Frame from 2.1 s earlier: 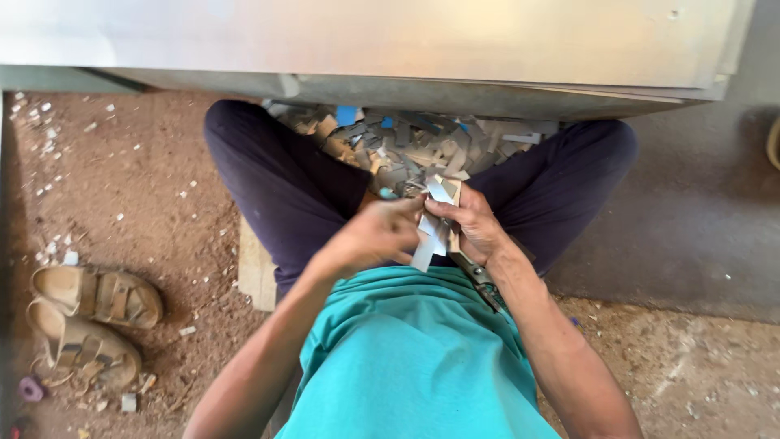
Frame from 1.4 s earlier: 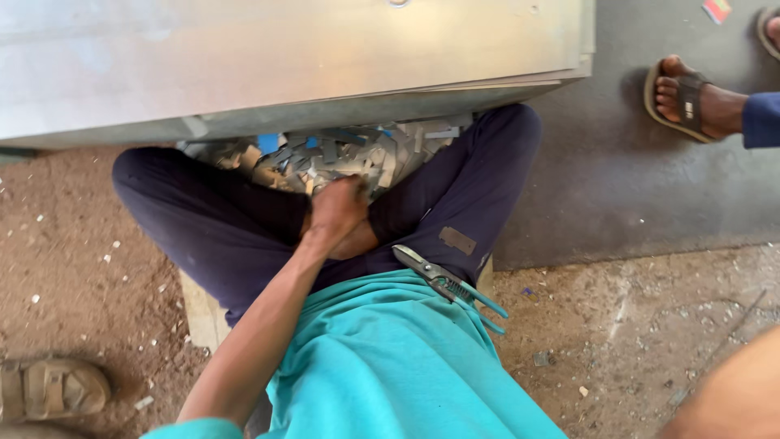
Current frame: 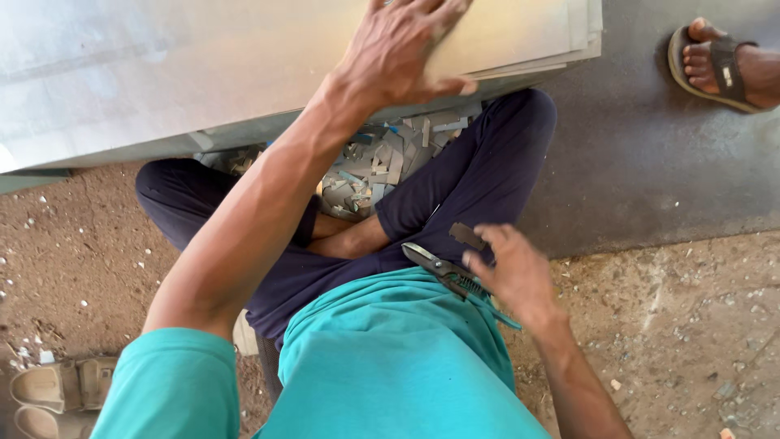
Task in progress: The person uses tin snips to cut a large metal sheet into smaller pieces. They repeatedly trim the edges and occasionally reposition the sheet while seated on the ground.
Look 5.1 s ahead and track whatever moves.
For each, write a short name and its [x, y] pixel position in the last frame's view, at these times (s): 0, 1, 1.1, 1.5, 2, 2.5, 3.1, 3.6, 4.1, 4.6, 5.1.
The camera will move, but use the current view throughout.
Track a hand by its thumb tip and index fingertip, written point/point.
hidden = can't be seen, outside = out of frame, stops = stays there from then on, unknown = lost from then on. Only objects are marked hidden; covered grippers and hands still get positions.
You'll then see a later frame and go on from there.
tin snips with teal handles: [456, 278] [523, 227] [484, 223] [487, 223] [440, 209] [440, 202] [426, 250] [422, 247] [425, 229] [440, 207] [475, 265]
large metal sheet: hidden [267, 143] [268, 152] [277, 177] [278, 181] [297, 180] [271, 173] [283, 171] [276, 144] [264, 127] [265, 130]
right hand: [468, 251]/[480, 222] [498, 269]/[489, 262] [490, 268]/[481, 265] [486, 267]/[488, 267] [455, 253]/[435, 243] [451, 231]/[453, 226] [397, 312]/[384, 280] [387, 289]/[383, 279] [391, 263]/[387, 254] [429, 245]/[429, 239] [457, 303]/[456, 296]

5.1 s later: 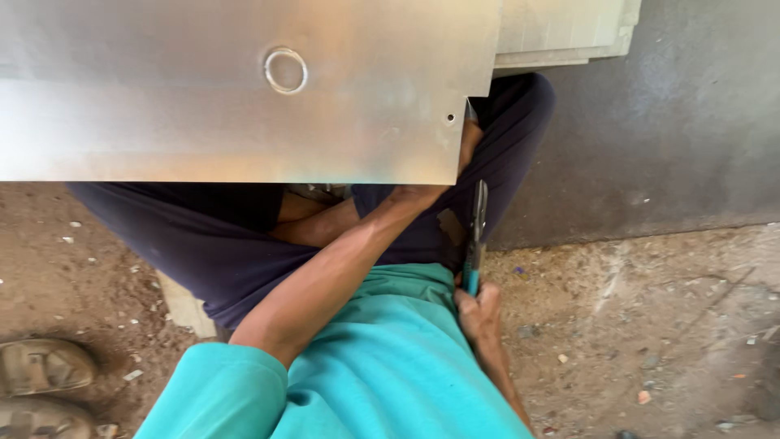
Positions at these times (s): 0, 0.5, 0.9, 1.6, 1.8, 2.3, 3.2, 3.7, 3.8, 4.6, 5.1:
tin snips with teal handles: [475, 244] [485, 234] [510, 224] [494, 177] [491, 179] [465, 233] [403, 197] [452, 225] [460, 225] [459, 200] [426, 218]
large metal sheet: [244, 88] [244, 96] [248, 89] [313, 69] [301, 89] [283, 135] [288, 133] [284, 134] [276, 142] [274, 127] [261, 138]
left hand: [461, 123]/[447, 107] [433, 138]/[439, 107] [389, 162]/[396, 161] [507, 125]/[502, 119] [498, 126]/[495, 126] [304, 200]/[302, 182] [320, 215]/[310, 188] [301, 225]/[304, 201] [315, 206]/[324, 193] [339, 140]/[350, 134] [290, 156]/[308, 150]
right hand: [461, 290]/[460, 281] [468, 288]/[465, 281] [474, 282]/[464, 275] [457, 232]/[446, 215] [452, 243]/[441, 229] [500, 286]/[476, 261] [447, 231]/[455, 225] [484, 270]/[481, 267] [473, 285]/[462, 274] [434, 270]/[426, 265] [442, 279]/[424, 255]

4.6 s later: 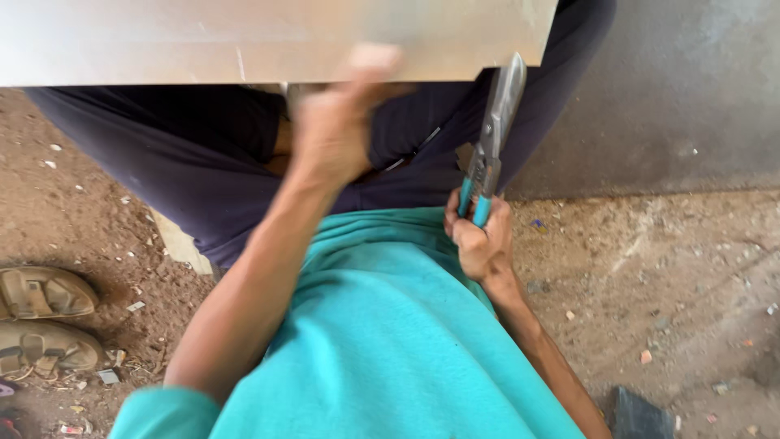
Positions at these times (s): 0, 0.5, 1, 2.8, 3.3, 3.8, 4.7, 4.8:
tin snips with teal handles: [490, 146] [452, 165] [458, 129] [442, 164] [344, 130] [363, 109] [395, 154] [403, 177]
large metal sheet: [280, 39] [265, 52] [263, 46] [171, 75] [137, 118] [132, 111] [85, 105] [93, 102]
left hand: [360, 62]/[372, 57] [301, 77]/[322, 72] [330, 73]/[346, 63] [194, 112]/[224, 116] [184, 140]/[220, 124] [202, 119]/[225, 102] [287, 48]/[302, 56] [302, 52]/[315, 61]
right hand: [456, 224]/[446, 218] [464, 234]/[444, 208] [475, 199]/[473, 193] [445, 220]/[436, 217] [401, 181]/[378, 167] [417, 173]/[411, 171] [421, 211]/[425, 203] [417, 228]/[420, 217]

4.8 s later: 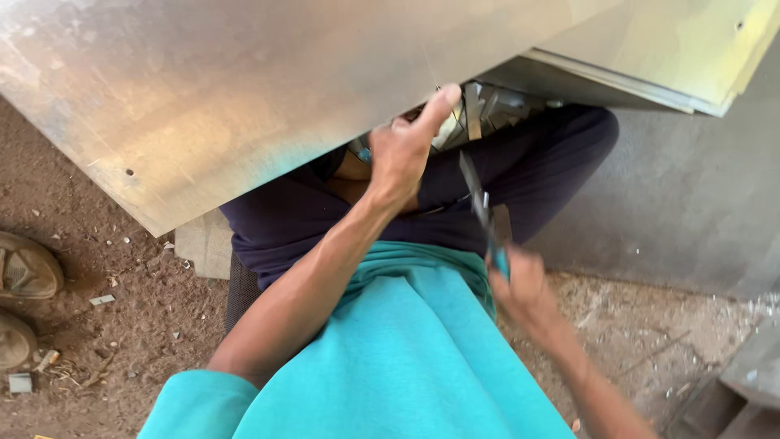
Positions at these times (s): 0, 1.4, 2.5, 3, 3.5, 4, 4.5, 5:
tin snips with teal handles: [485, 217] [529, 263] [529, 263] [529, 263] [529, 263] [613, 264] [633, 224] [541, 261]
large metal sheet: [244, 85] [458, 60] [457, 24] [446, 19] [485, 41] [523, 71] [535, 83] [575, 105]
small notched metal template: hidden [579, 140] [607, 108] [556, 151] [513, 186] stops
left hand: [453, 98]/[447, 106] [509, 165]/[497, 193] [508, 159]/[488, 184] [510, 152]/[499, 168] [461, 122]/[455, 130] [587, 176]/[575, 173] [584, 179]/[575, 180] [548, 167]/[537, 158]
right hand: [492, 264]/[492, 254] [624, 163]/[605, 159] [639, 127]/[650, 113] [607, 181]/[605, 171] [510, 302]/[518, 271] [527, 309]/[519, 283] [543, 282]/[529, 264] [504, 295]/[492, 295]

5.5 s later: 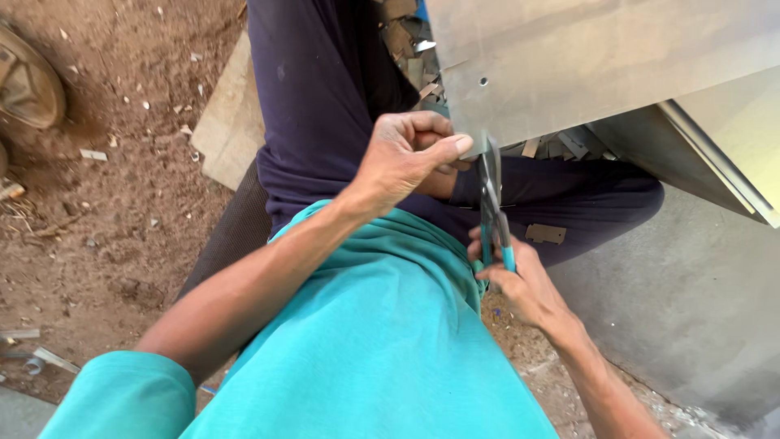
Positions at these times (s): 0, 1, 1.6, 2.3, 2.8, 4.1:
tin snips with teal handles: [492, 210] [504, 150] [483, 180] [455, 157] [439, 118] [637, 279]
large metal sheet: [591, 55] [541, 48] [545, 37] outside outside [585, 95]
left hand: [460, 139]/[458, 140] [464, 147]/[460, 151] [414, 90]/[415, 59] [365, 20]/[376, 26] [328, 27]/outside [635, 229]/[626, 223]
right hand: [485, 280]/[470, 242] [498, 239]/[491, 234] [485, 258]/[479, 253] [489, 242]/[473, 211] [489, 192]/[465, 170] [525, 298]/[530, 262]

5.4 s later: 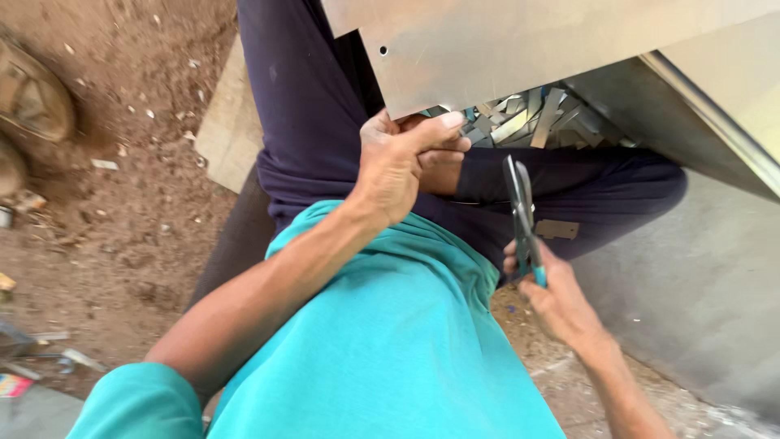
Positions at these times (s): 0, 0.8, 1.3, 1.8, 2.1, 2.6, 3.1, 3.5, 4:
tin snips with teal handles: [525, 226] [541, 144] [485, 160] [508, 166] [524, 156] [470, 172] [445, 182] [452, 175] [476, 253]
large metal sheet: [524, 43] [502, 37] [485, 54] [476, 60] [485, 61] [470, 74] [476, 65] [479, 62] outside
left hand: [447, 125]/[443, 110] [441, 103]/[446, 103] [446, 102]/[449, 100] [425, 101]/[429, 95] [431, 106]/[435, 102] [443, 110]/[443, 109] [397, 110]/[397, 104] [389, 101]/[394, 94] [449, 89]/[452, 94]
right hand: [519, 284]/[504, 253] [567, 201]/[556, 191] [469, 244]/[461, 224] [524, 229]/[506, 204] [548, 214]/[546, 210] [454, 253]/[448, 235] [456, 249]/[442, 229] [457, 235]/[453, 233] [472, 299]/[504, 270]

